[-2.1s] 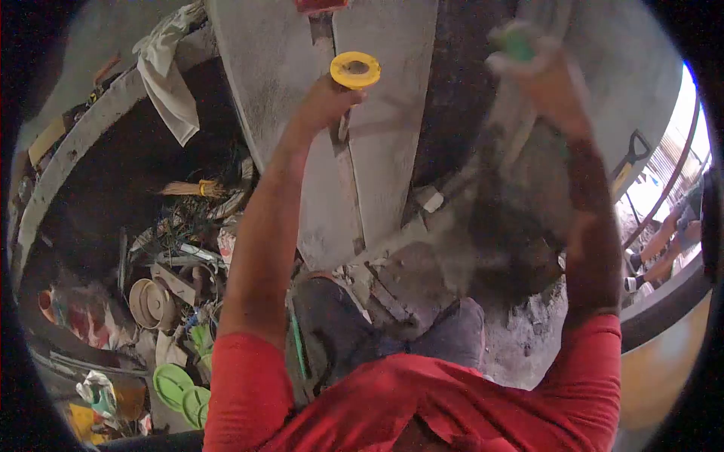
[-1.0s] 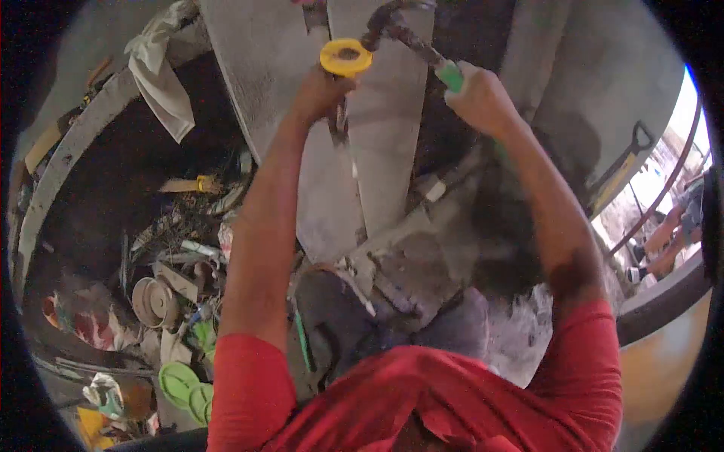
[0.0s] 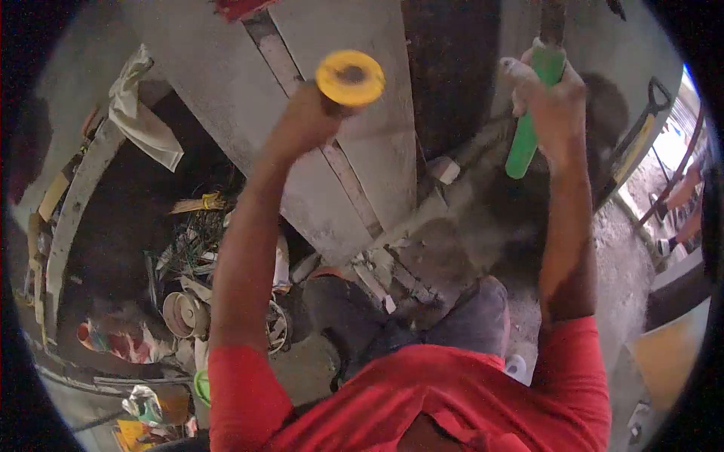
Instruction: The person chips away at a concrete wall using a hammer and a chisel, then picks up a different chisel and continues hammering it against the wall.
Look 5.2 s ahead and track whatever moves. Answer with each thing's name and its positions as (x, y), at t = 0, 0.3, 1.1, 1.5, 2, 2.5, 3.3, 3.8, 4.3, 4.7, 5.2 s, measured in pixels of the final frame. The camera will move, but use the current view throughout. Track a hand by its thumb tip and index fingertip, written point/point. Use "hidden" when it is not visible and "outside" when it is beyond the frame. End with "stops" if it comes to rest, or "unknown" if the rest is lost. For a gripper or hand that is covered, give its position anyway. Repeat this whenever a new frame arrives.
chisel with yellow hand guard: (348, 81) (319, 66) (311, 107) (314, 112) (304, 117) (303, 116) (328, 138) (296, 93) stops
claw hammer with green handle: (549, 59) (526, 55) (516, 51) (459, 81) (485, 63) (470, 68) (519, 62) hidden hidden (409, 53) outside
left hand: (355, 102)/(351, 80) (331, 82)/(324, 67) (315, 124)/(309, 105) (313, 130)/(306, 109) (307, 136)/(303, 115) (308, 131)/(297, 110) (324, 147)/(311, 123) (302, 110)/(293, 92) (303, 107)/(294, 91) (304, 106)/(296, 89) (303, 102)/(290, 86)
right hand: (509, 61)/(521, 66) (495, 66)/(508, 67) (473, 65)/(481, 46) (435, 107)/(447, 83) (458, 86)/(463, 71) (443, 92)/(461, 72) (466, 87)/(490, 75) outside unknown

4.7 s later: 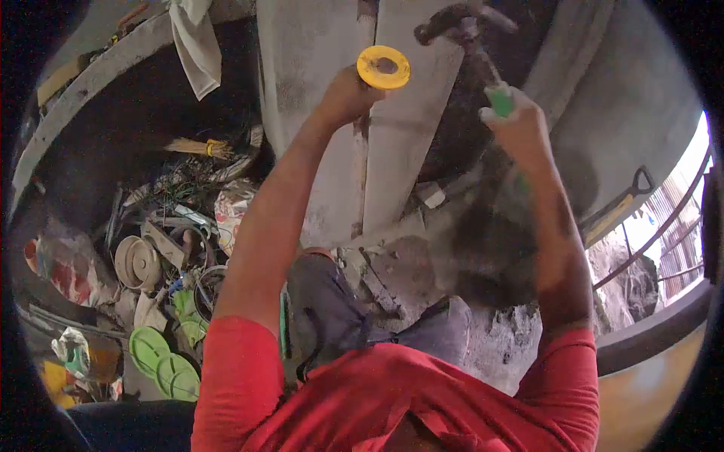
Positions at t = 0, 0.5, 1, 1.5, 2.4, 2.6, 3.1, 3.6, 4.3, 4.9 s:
chisel with yellow hand guard: (381, 71) (381, 73) (372, 62) (410, 74) (426, 73) (417, 71) stops
claw hammer with green handle: (493, 88) (609, 72) (503, 55) (575, 76) (600, 102) (499, 109) (482, 110) (557, 95) (484, 111) (483, 109)
left hand: (386, 88)/(382, 71) (387, 85)/(378, 67) (382, 79)/(377, 66) (415, 93)/(410, 77) (428, 89)/(424, 75) (419, 92)/(418, 75) (426, 86)/(420, 73) (415, 86)/(412, 73) (421, 88)/(416, 74) (419, 87)/(418, 74)
right hand: (489, 106)/(494, 94) (568, 49)/(583, 64) (499, 83)/(509, 63) (545, 62)/(556, 69) (562, 96)/(563, 93) (498, 125)/(504, 116) (483, 118)/(492, 108) (522, 103)/(526, 92) (484, 126)/(491, 117) (485, 124)/(490, 111)

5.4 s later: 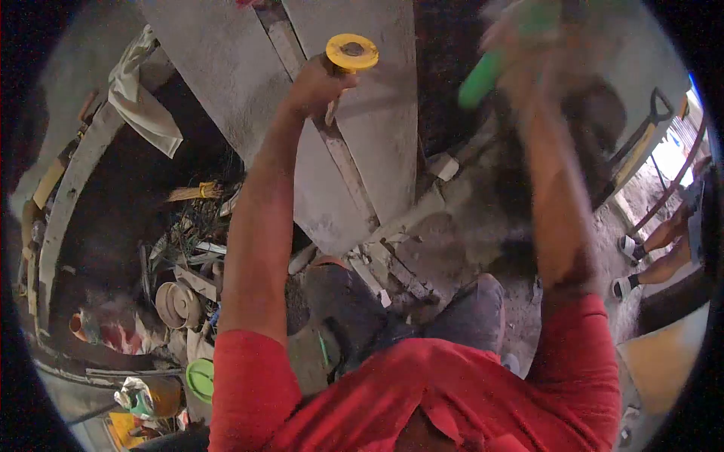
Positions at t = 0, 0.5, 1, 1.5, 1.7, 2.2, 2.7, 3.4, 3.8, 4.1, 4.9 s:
chisel with yellow hand guard: (350, 58) (365, 135) (342, 61) (294, 54) (305, 59) (305, 49) (320, 47) (317, 55) (326, 54) (341, 68) (382, 92)
claw hammer with green handle: (529, 20) (489, 209) (486, 268) (486, 212) (487, 189) (474, 3) (516, 21) (500, 35) (498, 19) (489, 40) (478, 132)
left hand: (355, 74)/(352, 61) (362, 131)/(358, 116) (366, 84)/(356, 66) (316, 65)/(306, 59) (320, 72)/(308, 63) (320, 62)/(306, 58) (330, 61)/(316, 54) (331, 66)/(320, 57) (337, 72)/(325, 60) (350, 84)/(343, 70) (374, 103)/(366, 87)
right hand: (489, 57)/(485, 50) (484, 220)/(488, 210) (481, 277)/(486, 271) (478, 228)/(483, 221) (476, 206)/(482, 196) (437, 32)/(456, 20) outside (469, 49)/(480, 46) (460, 37)/(474, 20) (449, 56)/(466, 45) (503, 123)/(509, 117)

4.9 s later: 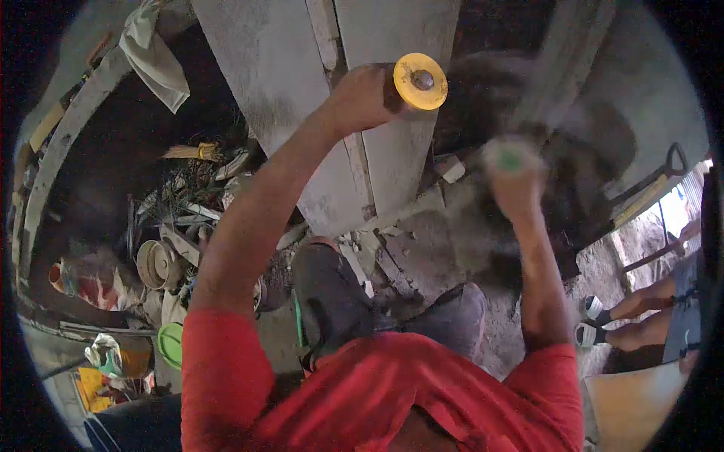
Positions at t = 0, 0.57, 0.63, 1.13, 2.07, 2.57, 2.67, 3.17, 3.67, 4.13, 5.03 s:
chisel with yellow hand guard: (417, 84) (415, 75) (419, 74) (414, 73) (427, 84) (420, 81) (419, 80) (425, 91) (424, 97) (419, 91) (411, 79)
claw hammer with green handle: (509, 149) (500, 140) (518, 132) (506, 151) (531, 139) (511, 132) (563, 135) (539, 146) (526, 148) (493, 155) (633, 156)
left hand: (406, 93)/(400, 75) (408, 95)/(403, 77) (408, 91)/(404, 74) (408, 94)/(403, 75) (422, 100)/(409, 82) (415, 90)/(409, 76) (417, 101)/(411, 79) (419, 103)/(410, 86) (418, 111)/(416, 90) (412, 106)/(408, 85) (403, 95)/(398, 78)
right hand: (536, 146)/(544, 141) (493, 153)/(498, 135) (509, 150)/(518, 136) (506, 161)/(514, 144) (516, 150)/(525, 137) (502, 148)/(509, 132) (549, 138)/(555, 123) (527, 156)/(535, 140) (512, 157)/(517, 143) (511, 172)/(520, 159) (605, 153)/(610, 138)

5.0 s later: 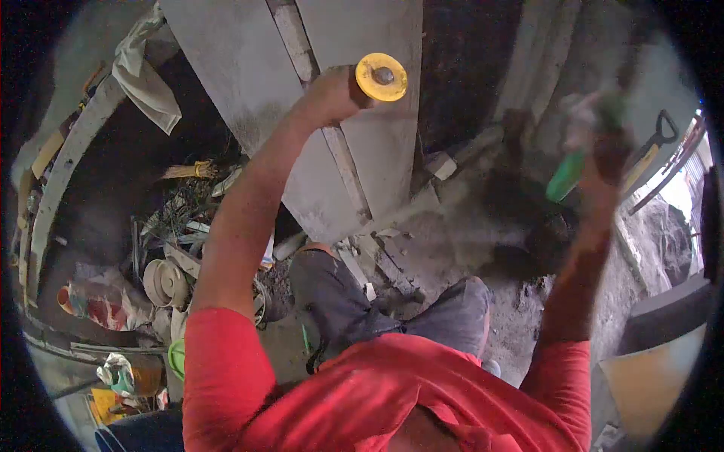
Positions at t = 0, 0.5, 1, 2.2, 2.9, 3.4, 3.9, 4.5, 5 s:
chisel with yellow hand guard: (379, 79) (370, 69) (359, 62) (354, 58) (347, 64) (397, 231) (366, 238) (319, 142) (332, 71)
claw hammer with green handle: (605, 119) (510, 114) (466, 113) (543, 35) (442, 82) (473, 276) (461, 279) (460, 278) (477, 223)
left hand: (373, 96)/(367, 80) (372, 90)/(368, 70) (365, 86)/(358, 67) (362, 75)/(359, 61) (359, 80)/(354, 65) (397, 241)/(399, 226) (370, 249)/(366, 238) (339, 159)/(334, 143) (351, 85)/(343, 67)
right hand: (575, 121)/(579, 106) (499, 129)/(506, 108) (471, 127)/(476, 110) (502, 56)/(507, 50) (450, 105)/(461, 95) (472, 286)/(479, 280) (461, 287)/(466, 276) (461, 283)/(465, 278) (475, 228)/(475, 237)

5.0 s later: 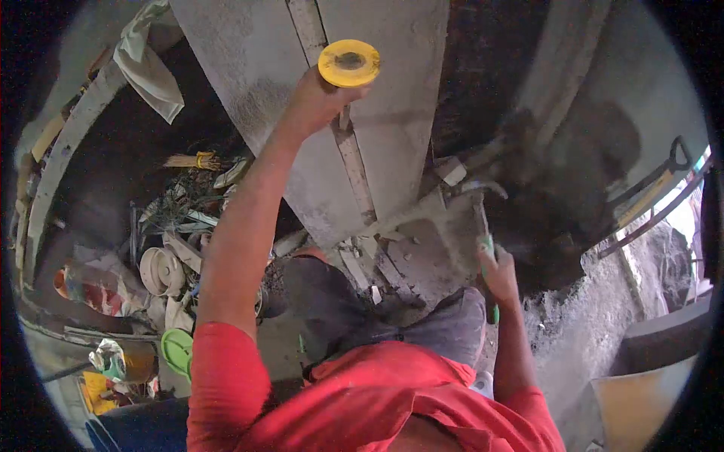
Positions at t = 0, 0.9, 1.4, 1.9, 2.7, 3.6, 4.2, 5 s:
chisel with yellow hand guard: (348, 68) (379, 86) (361, 83) (356, 68) (356, 68) (355, 65) (361, 55) (352, 58)
claw hammer with green handle: (486, 240) (485, 126) (458, 126) (613, 89) (464, 100) (586, 49) (538, 32) (450, 60)
left hand: (368, 86)/(360, 65) (377, 109)/(378, 87) (369, 108)/(367, 81) (367, 93)/(362, 70) (368, 97)/(365, 73) (367, 90)/(364, 65) (370, 72)/(362, 60) (364, 79)/(358, 64)
right hand: (484, 245)/(484, 254) (480, 140)/(478, 133) (453, 138)/(463, 124) (551, 79)/(561, 67) (451, 124)/(467, 110) (551, 64)/(558, 45) (495, 49)/(509, 28) (460, 88)/(473, 75)

